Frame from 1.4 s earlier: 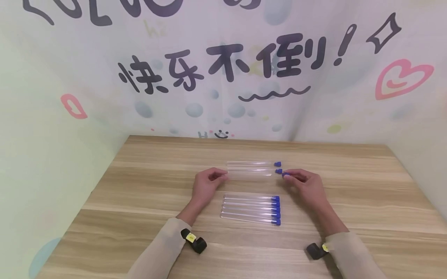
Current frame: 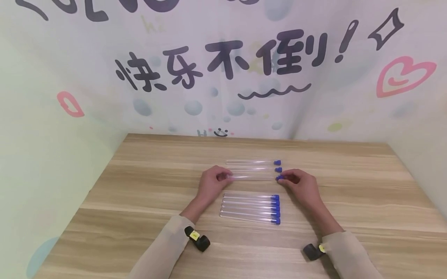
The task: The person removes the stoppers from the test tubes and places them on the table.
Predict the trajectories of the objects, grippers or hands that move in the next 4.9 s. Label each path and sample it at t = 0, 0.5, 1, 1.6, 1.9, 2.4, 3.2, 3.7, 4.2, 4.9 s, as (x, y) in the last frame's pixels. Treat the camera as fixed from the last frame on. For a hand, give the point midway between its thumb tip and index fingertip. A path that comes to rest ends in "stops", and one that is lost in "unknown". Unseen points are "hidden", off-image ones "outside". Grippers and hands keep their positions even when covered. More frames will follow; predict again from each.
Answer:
left hand: (233, 176) (233, 177) (232, 177) (232, 176) (232, 177) (232, 176) (232, 176) (232, 177) (229, 188) (229, 190)
right hand: (279, 177) (279, 177) (279, 177) (279, 177) (279, 176) (279, 176) (284, 171) (285, 174) (276, 190) (275, 192)

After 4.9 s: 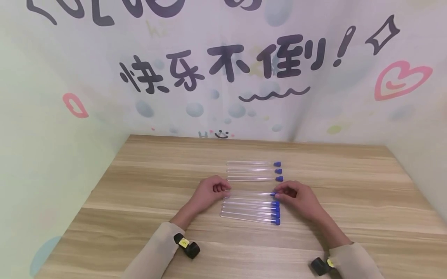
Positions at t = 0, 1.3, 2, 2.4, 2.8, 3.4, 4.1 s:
clear test tube: (250, 195) (251, 188) (254, 181) stops
blue stopper: (275, 194) (276, 188) (280, 182) (281, 182) (281, 182) (279, 183) (278, 185)
left hand: (230, 191) (230, 187) (234, 180) (234, 183) (235, 186) (233, 184) (232, 183)
right hand: (275, 193) (275, 189) (277, 182) stops

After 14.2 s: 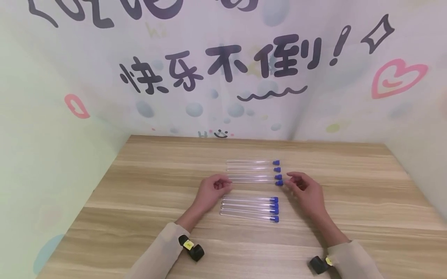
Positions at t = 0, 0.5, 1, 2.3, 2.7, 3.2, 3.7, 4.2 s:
clear test tube: (248, 200) (248, 200) (248, 199) (248, 196) (249, 193) stops
blue stopper: (275, 200) (275, 200) (274, 200) (274, 197) (274, 193) stops
right hand: (285, 178) (279, 191) (275, 196) (274, 197) (275, 193) stops

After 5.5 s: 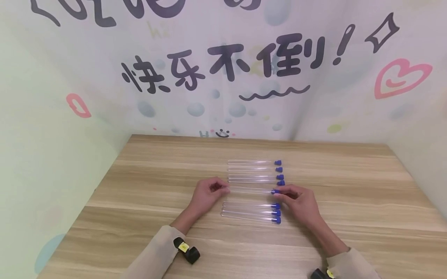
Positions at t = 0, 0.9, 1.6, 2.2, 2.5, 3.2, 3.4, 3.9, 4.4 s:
blue stopper: (276, 191) (276, 191) (285, 185) (282, 188) stops
right hand: (274, 193) (274, 193) (283, 186) stops

